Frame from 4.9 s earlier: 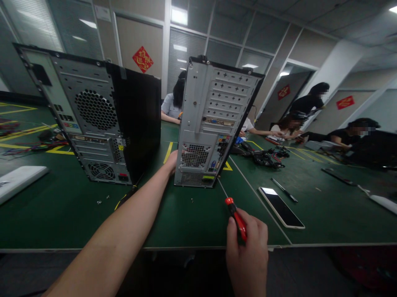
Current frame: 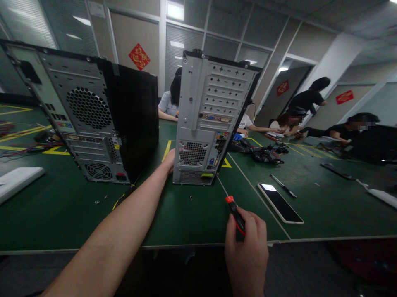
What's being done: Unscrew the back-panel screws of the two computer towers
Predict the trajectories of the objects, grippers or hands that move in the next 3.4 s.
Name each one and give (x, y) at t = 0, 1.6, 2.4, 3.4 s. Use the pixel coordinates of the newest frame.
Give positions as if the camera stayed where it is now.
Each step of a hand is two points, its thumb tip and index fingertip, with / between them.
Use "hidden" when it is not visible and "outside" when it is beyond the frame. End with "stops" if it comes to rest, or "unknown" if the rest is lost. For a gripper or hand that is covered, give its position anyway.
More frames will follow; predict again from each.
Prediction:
red and black screwdriver: (233, 208) (242, 212) (250, 224) (239, 235)
left hand: (185, 148)/(184, 150) (173, 146)/(175, 147) (204, 189)/(207, 181) (198, 190)/(201, 187)
right hand: (235, 217)/(234, 207) (245, 222)/(245, 215) (260, 233)/(259, 228) (240, 244)/(235, 230)

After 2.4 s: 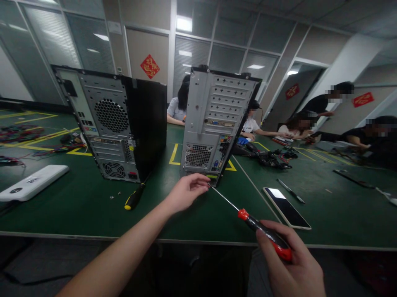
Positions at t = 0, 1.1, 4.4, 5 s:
red and black screwdriver: (252, 222) (241, 232) (237, 213) (221, 216)
left hand: (208, 189)/(211, 182) (203, 189)/(206, 187) (191, 150)/(191, 150) (191, 151)/(191, 153)
right hand: (260, 230)/(260, 226) (241, 240)/(238, 228) (235, 214)/(234, 211) (219, 217)/(217, 217)

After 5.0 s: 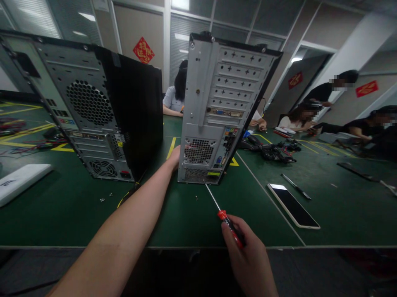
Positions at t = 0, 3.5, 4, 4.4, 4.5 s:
red and black screwdriver: (225, 219) (235, 174) (250, 198) (240, 214) (240, 213)
right hand: (223, 223)/(220, 220) (218, 173)/(227, 173) (243, 197)/(243, 198) (234, 214)/(234, 213) (234, 213)/(232, 212)

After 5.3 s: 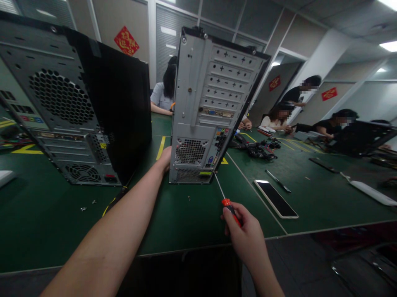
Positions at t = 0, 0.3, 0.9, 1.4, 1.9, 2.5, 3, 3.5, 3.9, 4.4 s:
red and black screwdriver: (229, 207) (232, 204) (230, 195) (235, 198) stops
right hand: (224, 207)/(222, 207) (230, 206)/(231, 204) (234, 204)/(227, 190) (233, 198)/(237, 201) (234, 204)/(233, 196) (235, 208)/(235, 204) (233, 209)/(235, 199) (233, 210)/(235, 203) (236, 210)/(240, 203) (234, 209)/(238, 200)

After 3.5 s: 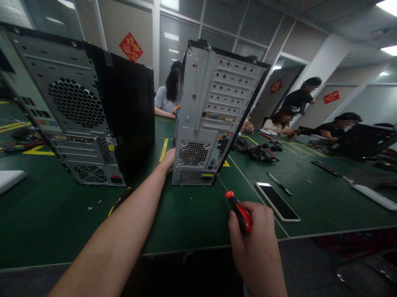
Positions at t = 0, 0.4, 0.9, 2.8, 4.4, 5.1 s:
right hand: (235, 211)/(236, 205) (237, 211)/(242, 204) (236, 210)/(239, 202) (233, 210)/(234, 206) (236, 214)/(236, 204) (235, 214)/(242, 212)

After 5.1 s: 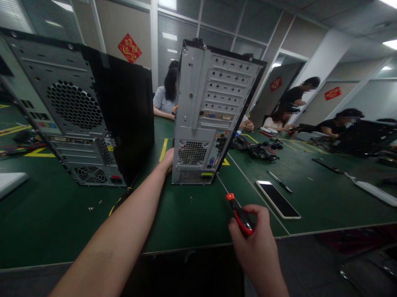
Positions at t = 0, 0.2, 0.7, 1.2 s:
right hand: (235, 213)/(242, 210) (234, 211)/(236, 209) (231, 212)/(237, 208) (232, 212)/(231, 205)

